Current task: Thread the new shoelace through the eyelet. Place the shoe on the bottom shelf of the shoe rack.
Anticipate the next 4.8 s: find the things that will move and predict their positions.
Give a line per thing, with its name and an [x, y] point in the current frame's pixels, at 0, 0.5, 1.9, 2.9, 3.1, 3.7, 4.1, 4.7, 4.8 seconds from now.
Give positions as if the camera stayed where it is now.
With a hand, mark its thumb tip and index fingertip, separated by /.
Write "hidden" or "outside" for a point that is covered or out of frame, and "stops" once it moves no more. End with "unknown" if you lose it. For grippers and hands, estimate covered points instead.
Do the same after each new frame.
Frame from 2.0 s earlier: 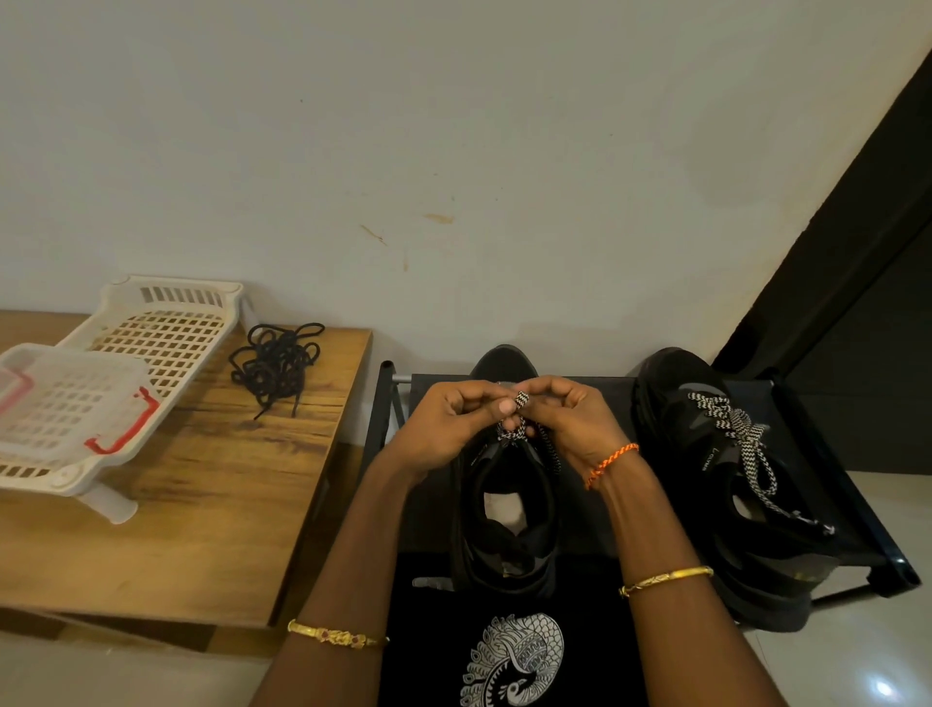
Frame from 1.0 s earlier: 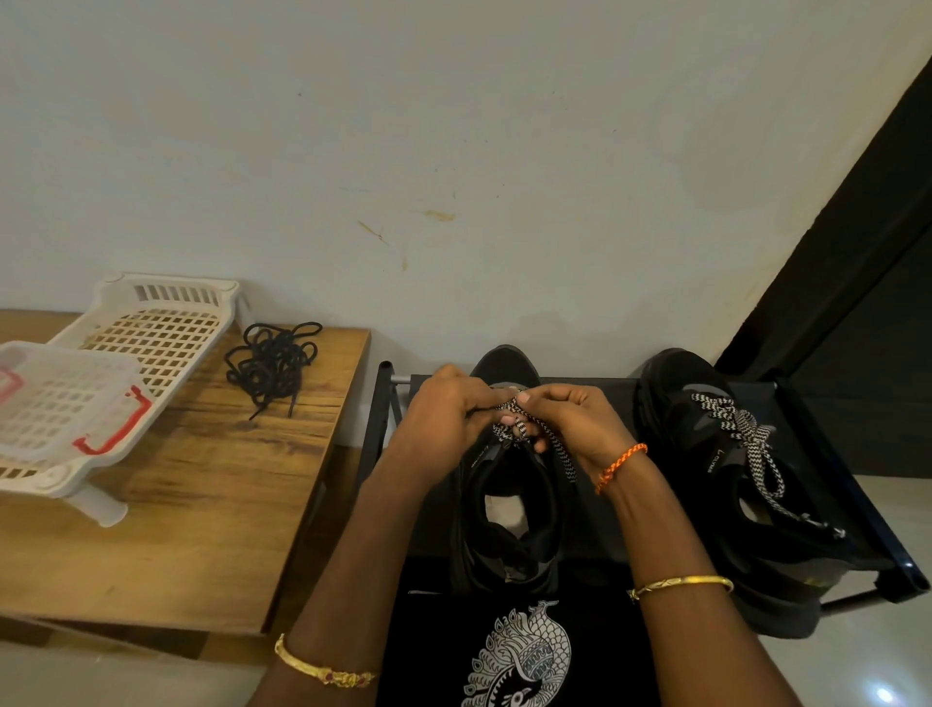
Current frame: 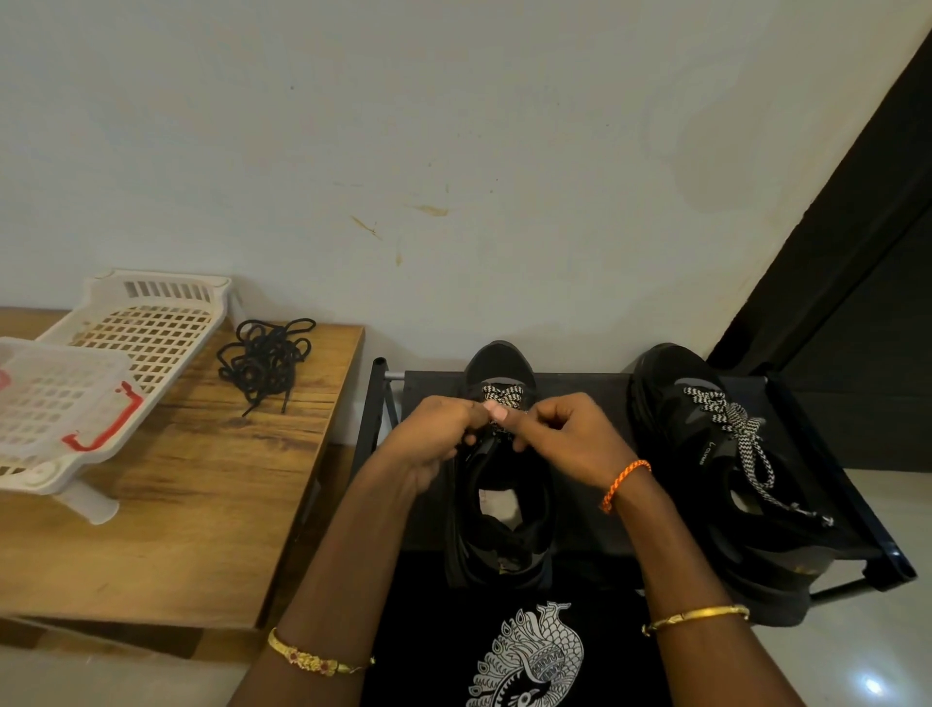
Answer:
black sneaker: [501, 466] [501, 466] [505, 477] [545, 568] [569, 687] outside outside [496, 639] [497, 629]
black sneaker: [727, 477] [727, 477] [719, 469] [697, 575] outside outside outside [580, 656] [571, 641]
black-and-white patterned shoelace: [501, 405] [500, 412] [505, 424] [538, 463] [531, 517] outside outside [495, 577] [497, 571]
left hand: [486, 415]/[500, 419] [484, 393]/[484, 402] [541, 482]/[498, 500] [607, 612]/[551, 487] outside/[558, 503] outside outside [502, 701]/[492, 666] [497, 679]/[490, 651]
right hand: [495, 410]/[518, 454] [506, 422]/[528, 455] [739, 476]/[756, 473] [662, 523]/[691, 477] [749, 620]/[759, 544] outside outside [592, 694]/[579, 631] [585, 678]/[571, 619]

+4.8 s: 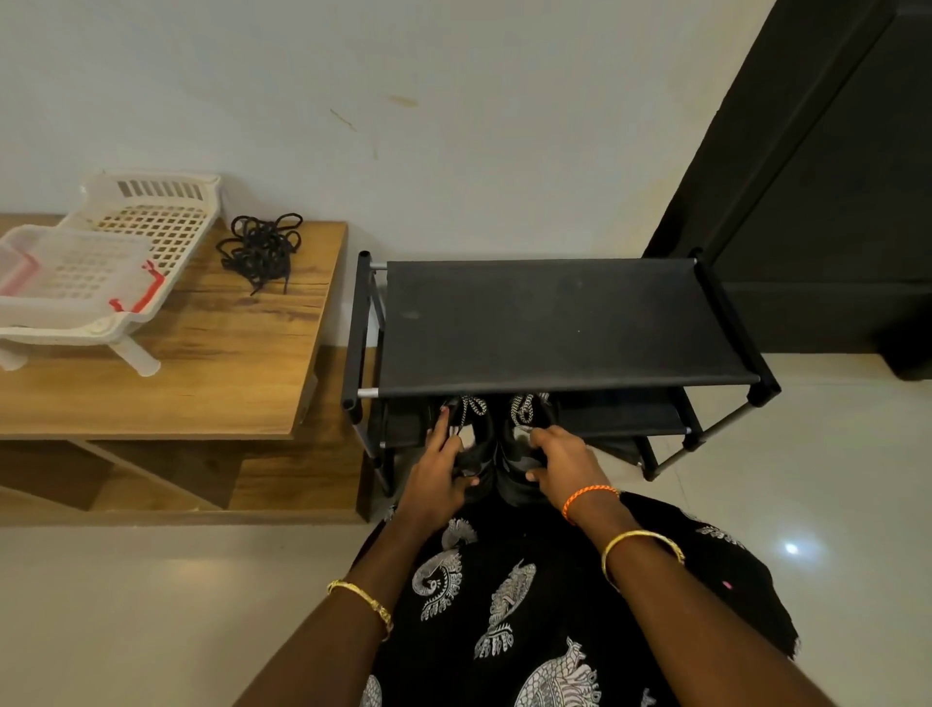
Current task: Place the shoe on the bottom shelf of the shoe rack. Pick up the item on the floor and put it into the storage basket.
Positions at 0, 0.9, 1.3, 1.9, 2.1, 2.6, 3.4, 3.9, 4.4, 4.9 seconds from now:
black sneaker: [526, 446] [518, 427] [520, 426] [513, 430] [506, 441] hidden hidden hidden hidden hidden
left hand: [473, 480]/[467, 462] [467, 445]/[453, 405] [469, 445]/[460, 410] [459, 432]/[455, 410] [450, 406]/[450, 402] [344, 360]/[348, 374] [179, 657]/[184, 675] outside outside outside
right hand: [536, 470]/[527, 436] [538, 440]/[533, 420] [533, 435]/[535, 415] [519, 416]/[519, 414] [509, 391]/[505, 400] [464, 339]/[465, 364] [113, 602]/[123, 596] [85, 655]/[87, 662] outside outside

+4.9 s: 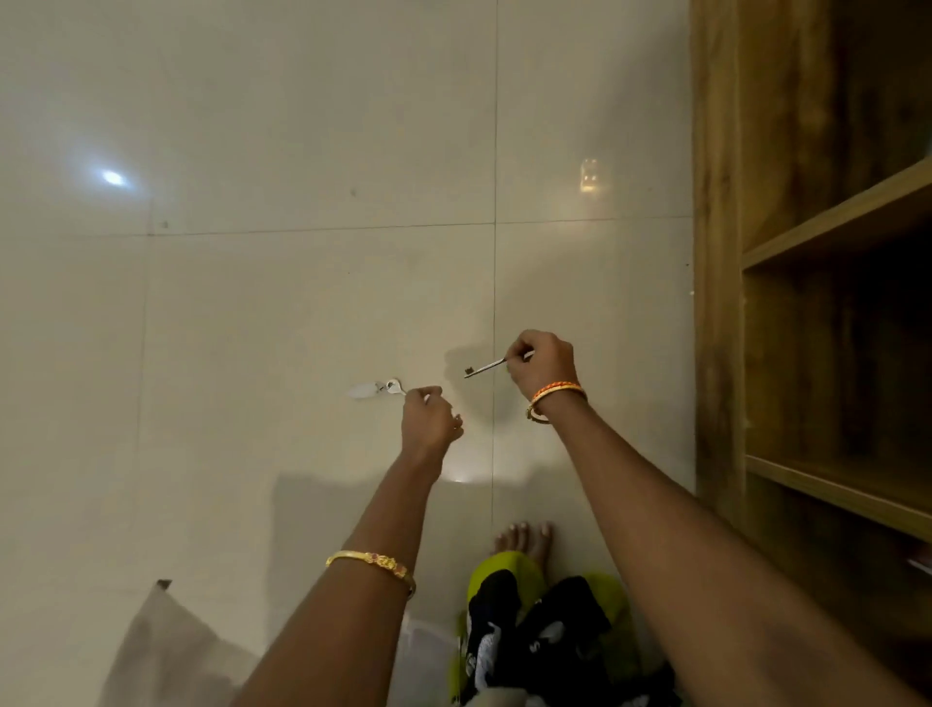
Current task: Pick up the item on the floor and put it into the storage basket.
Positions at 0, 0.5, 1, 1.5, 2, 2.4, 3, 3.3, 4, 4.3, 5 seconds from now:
key with green tag: [502, 361] outside hidden hidden hidden hidden hidden hidden hidden hidden hidden
white battery: [517, 410] [636, 350] hidden hidden hidden hidden hidden hidden hidden hidden hidden
silver key with white tag: [390, 386] [390, 386] [390, 386] [390, 386] [390, 386] [390, 386] [390, 386] [390, 386] [398, 390] [433, 400] hidden
left hand: [432, 402]/[441, 392] [656, 313]/[658, 293] unknown
right hand: [523, 353]/[514, 355] [904, 421]/outside unknown

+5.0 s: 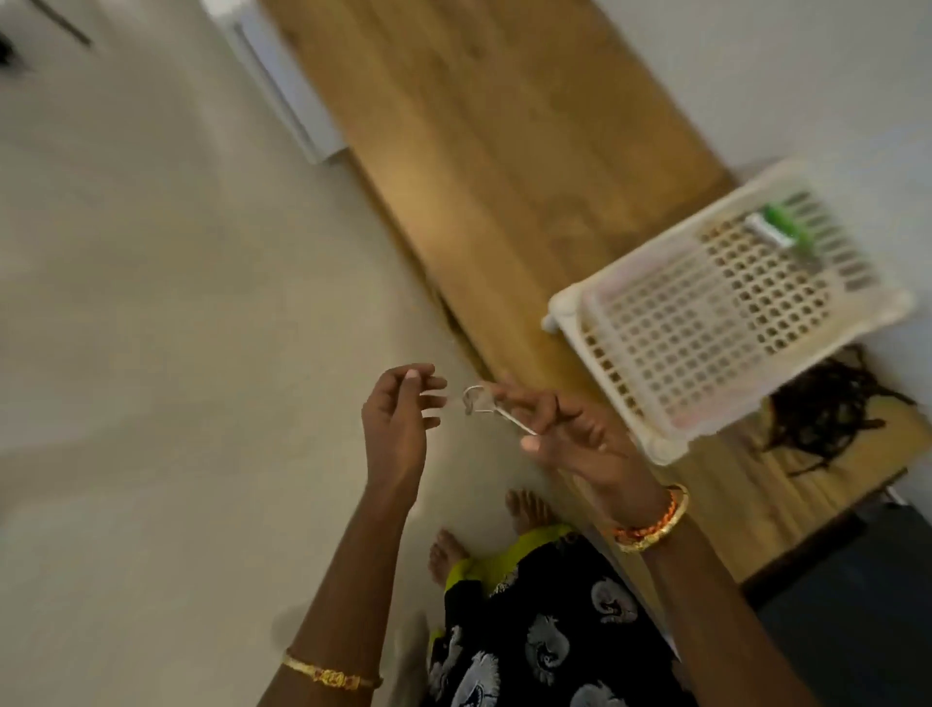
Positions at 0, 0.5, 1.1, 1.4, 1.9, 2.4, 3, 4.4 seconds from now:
silver key with white tag: [488, 404] [860, 289] [807, 276] [804, 274] [795, 270] stops
left hand: [416, 376]/[439, 373] [597, 294]/[578, 273] [620, 286]/[592, 257] [612, 301]/[605, 256] outside/[899, 328] outside outside outside
right hand: [527, 436]/[555, 441] [877, 310]/[896, 324] [835, 306]/[841, 303] [837, 306]/[840, 301] outside outside outside outside

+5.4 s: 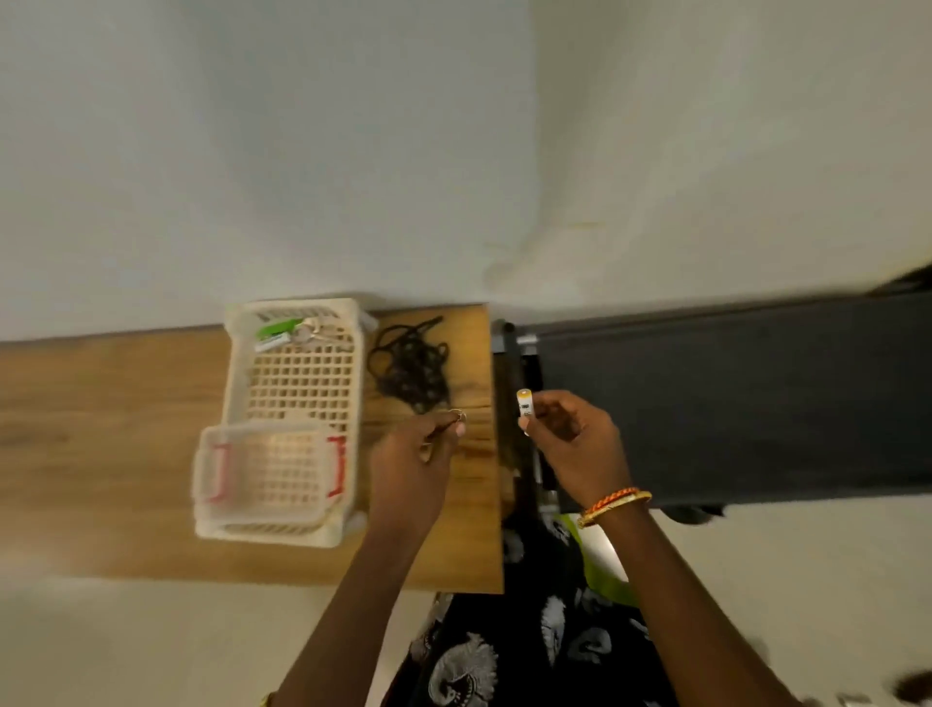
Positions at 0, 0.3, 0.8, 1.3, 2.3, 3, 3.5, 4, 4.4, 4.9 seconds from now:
small key with yellow tag: [441, 434] [294, 411] [298, 364] [308, 365] hidden hidden hidden hidden hidden [302, 371]
white battery: [526, 405] [356, 386] [317, 352] [316, 350] hidden hidden hidden hidden hidden [317, 352]
white battery: [858, 700] [858, 700] [858, 700] [858, 700] [858, 700] [858, 700] [869, 699] outside outside [726, 431]
small dark brown pouch: [914, 687] [914, 687] [914, 687] [914, 687] [914, 687] [914, 687] outside outside outside [615, 419]
left hand: [450, 421]/[452, 411] [291, 384]/[284, 390] [282, 354]/[272, 357] [300, 354]/[259, 357] [864, 569]/[833, 569] outside [931, 695]/outside outside outside [599, 404]/[600, 380]
right hand: [515, 420]/[516, 403] [357, 397]/[355, 383] [334, 361]/[322, 349] [341, 361]/[329, 340] outside outside [869, 696]/[856, 703] outside outside [717, 447]/[718, 423]

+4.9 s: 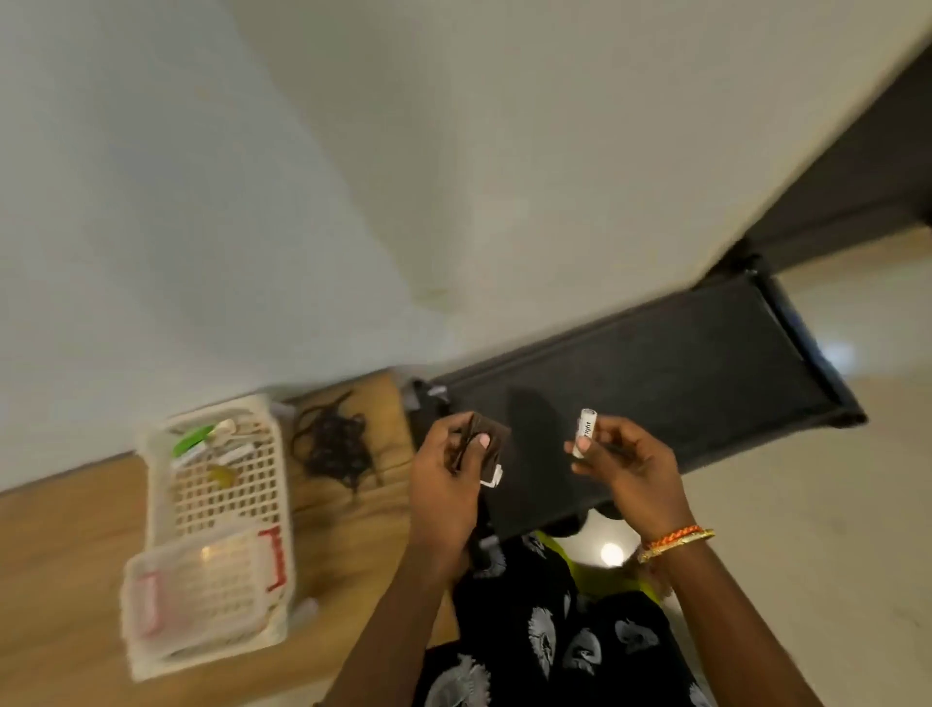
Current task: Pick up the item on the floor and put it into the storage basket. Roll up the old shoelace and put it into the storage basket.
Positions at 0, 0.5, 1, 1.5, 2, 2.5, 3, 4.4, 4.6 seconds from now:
white battery: [584, 431] [260, 468] [244, 468] [216, 468] [222, 467] [222, 467] hidden hidden hidden
small dark brown pouch: [484, 448] [144, 505] [122, 506] [110, 511] [3, 538] [3, 538] [3, 538] hidden hidden
black shoelace: [333, 442] [333, 442] [333, 442] [333, 442] [334, 443] [222, 480] outside hidden hidden
left hand: [481, 437]/[476, 417] [168, 500]/[164, 499] [156, 492]/[144, 494] [160, 499]/[129, 502] [289, 522]/[288, 504] [264, 502]/[219, 461] outside unknown
right hand: [581, 447]/[580, 427] [260, 477]/[260, 467] [252, 471]/[250, 454] [242, 445]/[238, 441] [337, 489]/[348, 461] [194, 417]/[218, 445] unknown

